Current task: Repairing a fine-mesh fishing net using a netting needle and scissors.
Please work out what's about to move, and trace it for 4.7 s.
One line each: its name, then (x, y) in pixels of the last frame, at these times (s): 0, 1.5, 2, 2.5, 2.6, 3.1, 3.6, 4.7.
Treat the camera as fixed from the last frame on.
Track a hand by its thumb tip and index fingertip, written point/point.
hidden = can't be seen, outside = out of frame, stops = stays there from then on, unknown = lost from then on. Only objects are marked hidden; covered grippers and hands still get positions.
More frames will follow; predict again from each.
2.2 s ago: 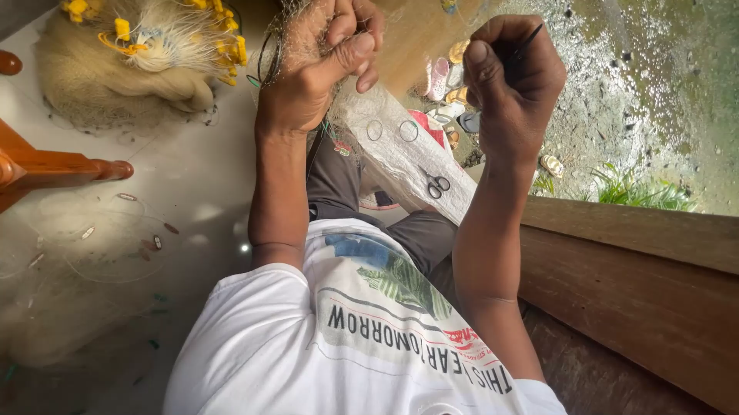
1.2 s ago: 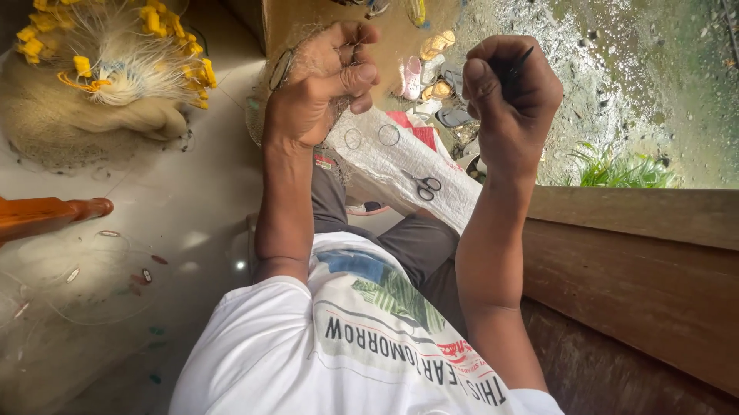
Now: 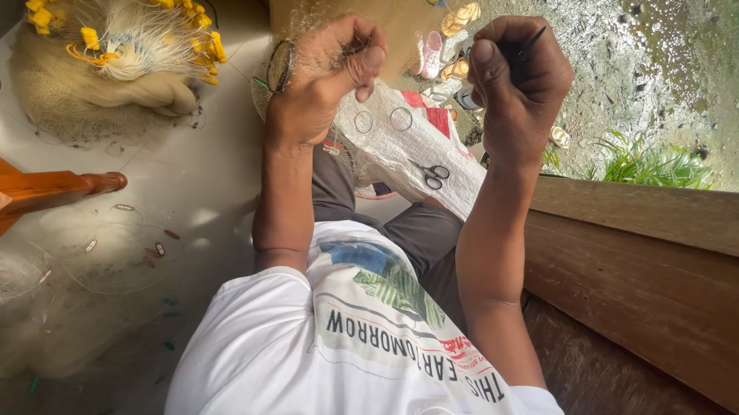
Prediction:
dark netting needle: (523, 48) (391, 77) (426, 61) (438, 29) (431, 30) (465, 54) (540, 149) hidden
fine-mesh fishing net: (312, 48) (288, 45) (280, 53) (278, 57) (277, 58) (269, 70) (264, 67) (263, 81)
left hand: (381, 58)/(383, 52) (358, 64)/(362, 71) (365, 66)/(368, 52) (358, 66)/(367, 53) (364, 70)/(366, 52) (350, 59)/(351, 62) (334, 57)/(336, 52) (339, 82)/(340, 68)
right hand: (478, 48)/(485, 42) (460, 43)/(425, 17) (448, 36)/(423, 18) (425, 53)/(411, 27) (418, 53)/(405, 32) (447, 80)/(427, 43) (521, 163)/(505, 145) (408, 134)/(388, 99)

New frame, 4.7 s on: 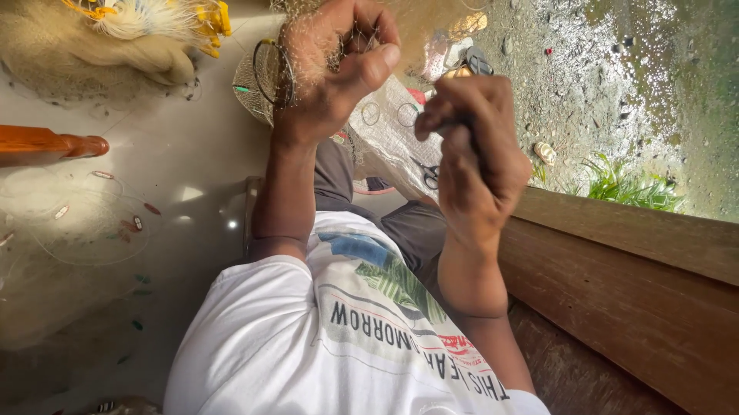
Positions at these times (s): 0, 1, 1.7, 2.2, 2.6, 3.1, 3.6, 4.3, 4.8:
dark netting needle: hidden (415, 39) (359, 165) (410, 72) (424, 72) (453, 114) (478, 88) (448, 124) (491, 91)
fine-mesh fishing net: (309, 48) (309, 49) (310, 40) (310, 40) (313, 42) (323, 51) (321, 48) (329, 66) (317, 48)
left hand: (389, 62)/(392, 48) (393, 59)/(397, 43) (390, 67)/(399, 53) (391, 65)/(398, 49) (399, 67)/(403, 53) (399, 62)/(406, 44) (402, 73)/(409, 59) (409, 80)/(417, 70) (411, 51)/(414, 45)
right hand: (453, 128)/(443, 87) (420, 62)/(446, 27) (363, 171)/(371, 154) (405, 86)/(438, 60) (416, 82)/(449, 58) (465, 147)/(468, 134) (462, 99)/(464, 70) (421, 120)/(418, 115) (458, 84)/(460, 78)

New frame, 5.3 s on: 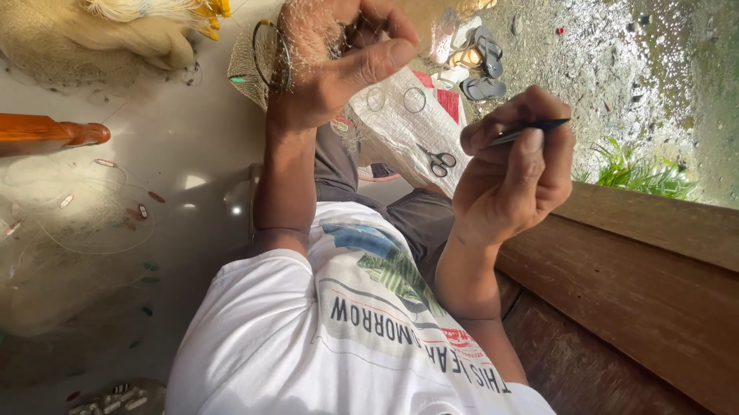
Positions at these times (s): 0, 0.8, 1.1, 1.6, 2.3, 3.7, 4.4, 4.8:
dark netting needle: (525, 131) (490, 130) (410, 174) (223, 110) (472, 46) (423, 32) (464, 94) (447, 61)
fine-mesh fishing net: (309, 40) (307, 26) (329, 40) (343, 35) (303, 21) (309, 30) (307, 44) (309, 50)
left hand: (406, 56)/(410, 45) (385, 58)/(396, 24) (426, 63)/(433, 48) (446, 41)/(449, 25) (375, 17)/(382, 9) (405, 54)/(403, 40) (401, 34)/(403, 28) (405, 38)/(407, 28)
right hand: (532, 136)/(538, 96) (498, 137)/(505, 99) (406, 183)/(392, 143) (236, 136)/(207, 72) (476, 59)/(482, 32) (474, 54)/outside (484, 198)/(482, 121) (444, 61)/(437, 42)

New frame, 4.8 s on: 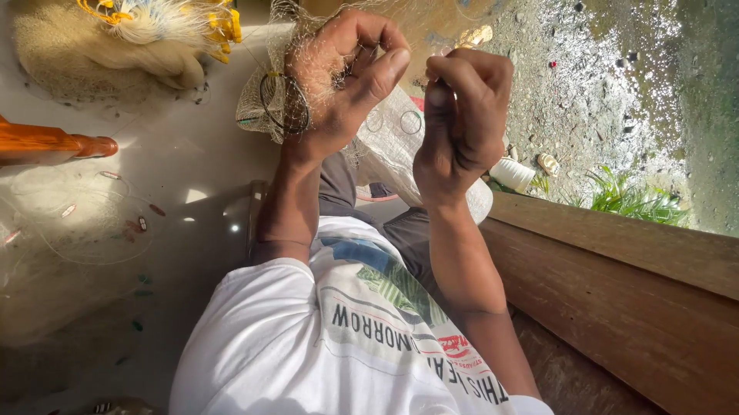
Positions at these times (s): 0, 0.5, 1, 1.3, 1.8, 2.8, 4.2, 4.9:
dark netting needle: (439, 83) (423, 73) (407, 64) (410, 60) (411, 58) (480, 149) (436, 138) (427, 161)
left hand: (401, 62)/(403, 53) (386, 60)/(387, 51) (385, 66)/(389, 55) (387, 68)/(391, 61) (390, 68)/(394, 61) (405, 66)/(407, 61) (408, 92)/(407, 87) (405, 101)/(404, 96)
right hand: (436, 83)/(429, 66) (516, 111)/(502, 96) (402, 77)/(409, 58) (405, 71)/(414, 54) (412, 69)/(413, 55) (486, 188)/(489, 160) (411, 131)/(408, 118) (404, 152)/(400, 143)

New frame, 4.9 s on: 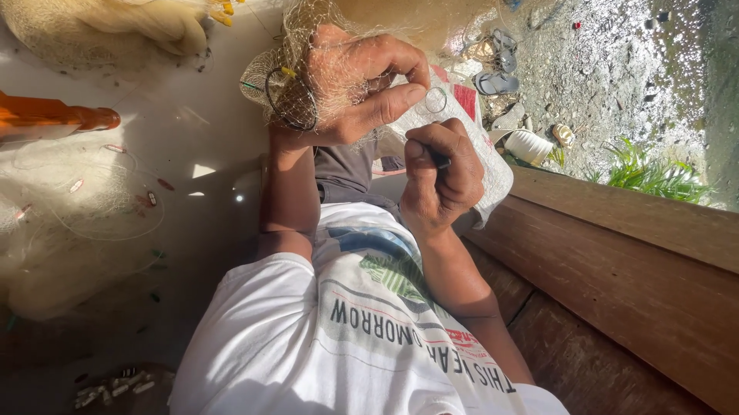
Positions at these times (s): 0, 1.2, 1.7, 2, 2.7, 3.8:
dark netting needle: (439, 158) (521, 142) (456, 145) (425, 163) (437, 161) (462, 71)
fine-mesh fishing net: (321, 69) (320, 55) (362, 77) (352, 78) (351, 81) (336, 53)
left hand: (415, 93)/(415, 88) (371, 13)/(397, 3) (390, 26)/(405, 33) (375, 33)/(405, 32) (380, 35)/(401, 61) (414, 52)/(415, 39)
right hand: (414, 147)/(410, 137) (514, 133)/(532, 86) (446, 162)/(449, 131) (432, 169)/(427, 145) (445, 166)/(435, 162) (462, 72)/(465, 62)

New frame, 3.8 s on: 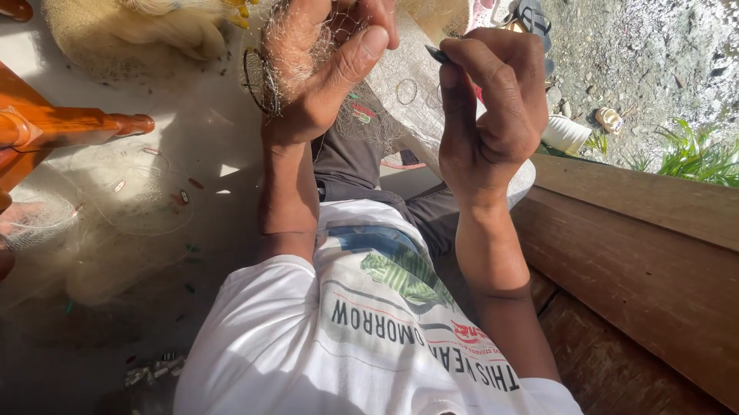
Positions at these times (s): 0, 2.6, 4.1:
dark netting needle: (441, 56) (463, 0) hidden
fine-mesh fishing net: (303, 52) (306, 58) (302, 69)
left hand: (383, 43)/(381, 28) (389, 46)/(389, 34) (388, 63)/(394, 52)
right hand: (443, 58)/(441, 47) outside (463, 20)/(463, 6)

